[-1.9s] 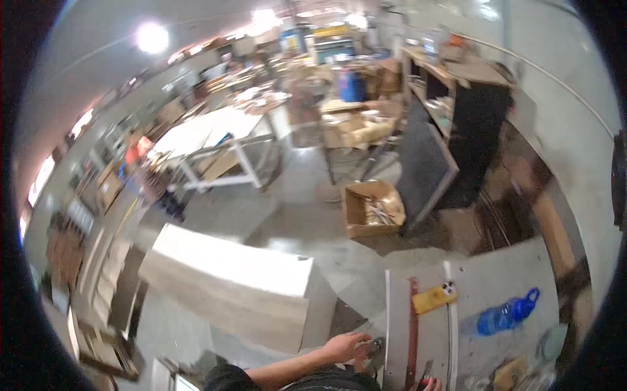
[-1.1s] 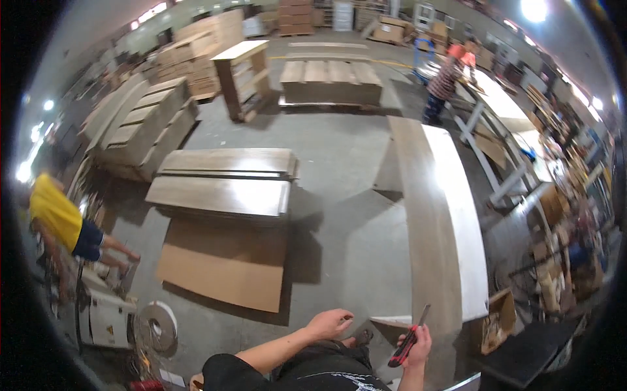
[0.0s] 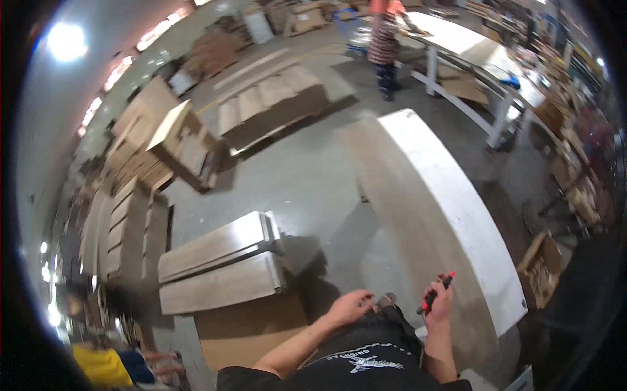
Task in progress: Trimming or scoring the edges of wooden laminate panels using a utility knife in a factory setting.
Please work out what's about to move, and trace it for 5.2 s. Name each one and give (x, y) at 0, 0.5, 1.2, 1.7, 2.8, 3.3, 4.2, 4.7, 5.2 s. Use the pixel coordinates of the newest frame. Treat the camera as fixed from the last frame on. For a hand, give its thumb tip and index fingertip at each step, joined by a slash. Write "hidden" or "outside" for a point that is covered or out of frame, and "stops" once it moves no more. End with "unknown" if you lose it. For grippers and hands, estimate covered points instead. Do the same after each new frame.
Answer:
red and black utility knife: (436, 292) (445, 307) (375, 308) (404, 304) (443, 276) (419, 290) (475, 164) (354, 133) (334, 78)
long wood-grain laminate panel: (423, 230) (423, 230) (428, 243) (428, 251) (443, 206) (421, 210) (379, 147) (287, 23) (213, 51)
left hand: (372, 300)/(372, 294) (396, 214)/(403, 203) (410, 200)/(425, 189) (373, 203)/(389, 197) (418, 141)/(417, 141) (440, 205)/(440, 199) (367, 113)/(370, 104) (234, 73)/(235, 75) (210, 55)/(211, 55)
right hand: (433, 283)/(436, 275) (450, 295)/(450, 297) (389, 307)/(387, 307) (416, 308)/(412, 304) (457, 272)/(451, 268) (435, 294)/(434, 288) (494, 150)/(494, 140) (350, 124)/(349, 129) (330, 72)/(327, 78)

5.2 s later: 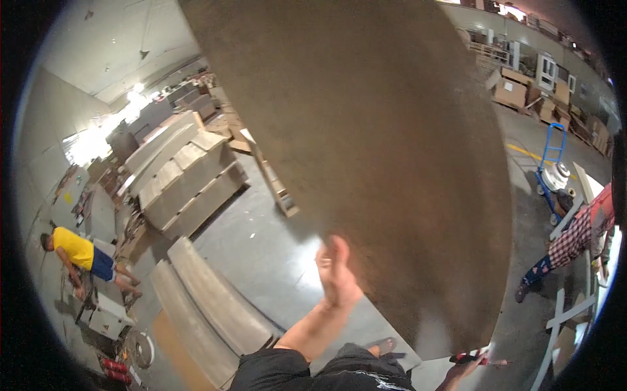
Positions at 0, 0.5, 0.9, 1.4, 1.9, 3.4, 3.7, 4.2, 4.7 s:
red and black utility knife: (480, 361) (525, 272) (555, 219) (566, 198) (560, 178) (493, 167) (481, 166) (475, 165) (473, 162)
long wood-grain laminate panel: (382, 147) (430, 183) (477, 182) (504, 185) (494, 171) (451, 146) (452, 141) stops
left hand: (327, 240)/(345, 215) (384, 171)/(388, 169) (430, 184)/(435, 186) (476, 191)/(477, 197) (482, 171)/(482, 175) (470, 159)/(465, 165) (468, 158)/(468, 164) (467, 157)/(466, 164) (464, 157)/(463, 164)
right hand: (488, 350)/(480, 345) (528, 262)/(524, 258) (556, 207)/(555, 208) (564, 189)/(562, 192) (560, 173)/(557, 176) (490, 156)/(488, 161) (482, 154)/(482, 156) (479, 151)/(478, 154) (479, 150)/(476, 151)

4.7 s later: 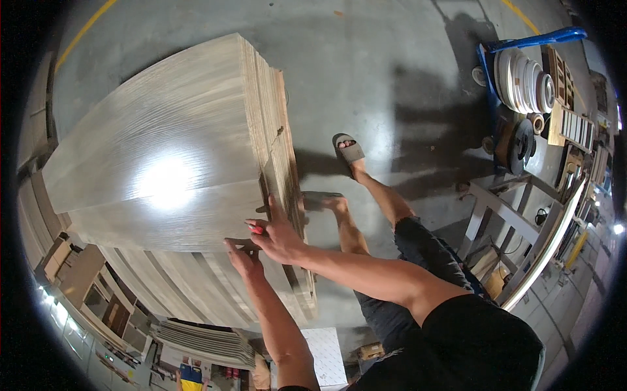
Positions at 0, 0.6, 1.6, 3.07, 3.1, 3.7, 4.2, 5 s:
red and black utility knife: (256, 229) (289, 214) (255, 257) (246, 280) stops
long wood-grain laminate panel: (168, 220) (175, 228) (193, 241) (209, 244) (210, 243) (207, 244) (206, 247) (200, 224)
left hand: (225, 239)/(233, 234) (239, 251)/(251, 243) (288, 280)/(271, 278) (297, 241)/(264, 262) (296, 241)/(263, 262) (290, 241)/(264, 260) (289, 254)/(267, 261) (278, 249)/(268, 246)
right hand: (255, 234)/(250, 216) (279, 224)/(277, 216) (250, 278)/(236, 257) (291, 191)/(257, 197) (291, 192)/(258, 199) (289, 182)/(255, 189) (287, 197)/(260, 194) (287, 183)/(278, 168)

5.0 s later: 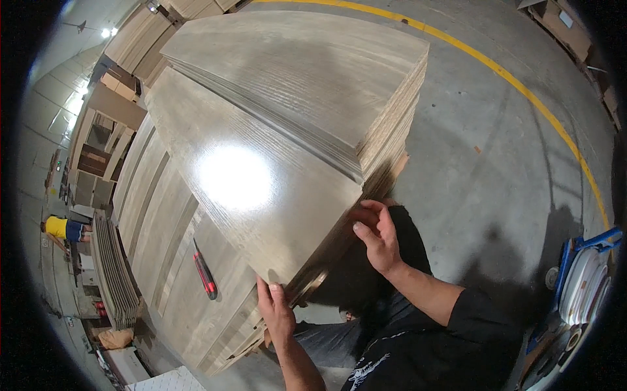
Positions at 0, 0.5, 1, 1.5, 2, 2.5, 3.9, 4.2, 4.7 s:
left hand: (269, 283)/(261, 273) (301, 275)/(250, 259) (296, 270)/(261, 257) (298, 267)/(269, 259) (300, 269)/(279, 259) (301, 268)/(265, 255) (267, 263)/(259, 246) (270, 264)/(260, 246) (265, 247)/(254, 236)
right hand: (357, 225)/(361, 205) (345, 207)/(347, 217) (344, 203)/(344, 214) (349, 199)/(344, 211) (348, 197)/(350, 212) (367, 200)/(370, 201) (327, 273)/(335, 220) (328, 272)/(337, 223) (362, 226)/(370, 189)

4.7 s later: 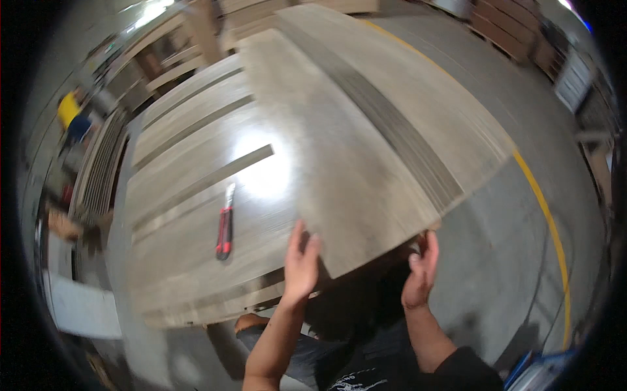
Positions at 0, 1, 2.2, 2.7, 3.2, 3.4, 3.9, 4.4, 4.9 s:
long wood-grain laminate panel: (328, 147) (315, 123) (312, 122) (328, 152) stops
left hand: (314, 236)/(301, 220) (287, 138)/(270, 135) (313, 233)/(310, 220) (344, 282)/(322, 249) (247, 276)/(241, 260) (222, 248)/(210, 236) (233, 247)/(220, 234) (233, 249)/(221, 236) (239, 257)/(226, 242)
right hand: (414, 256)/(428, 231) (413, 236)/(428, 216) (442, 229)/(433, 210) (467, 219)/(471, 211) (476, 242)/(480, 236) (469, 221)/(477, 211) (470, 223)/(480, 212) (463, 233)/(472, 223) (396, 292)/(403, 274)

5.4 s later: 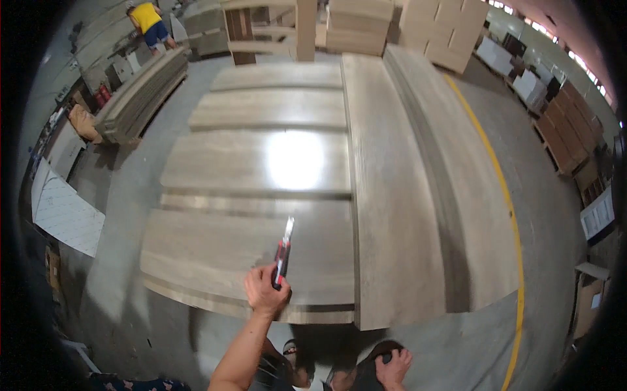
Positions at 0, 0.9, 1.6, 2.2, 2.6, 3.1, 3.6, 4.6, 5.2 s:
red and black utility knife: (282, 258) outside (196, 317) (98, 187) (116, 209) (131, 94) (136, 105) (167, 56) (147, 63)
left hand: (280, 278)/(274, 264) outside (106, 357)/(110, 360) (81, 282)/(84, 287) (70, 191)/(71, 193) (88, 157)/(89, 159) (111, 118)/(112, 120) (119, 112)/(119, 118) (117, 128)/(121, 134)
right hand: (384, 354)/(394, 348) (200, 387)/outside (179, 306)/(199, 320) (93, 192)/(98, 199) (114, 204)/(118, 213) (126, 97)/(129, 102) (134, 105)/(135, 111) (165, 56)/(165, 57) (143, 63)/(145, 63)

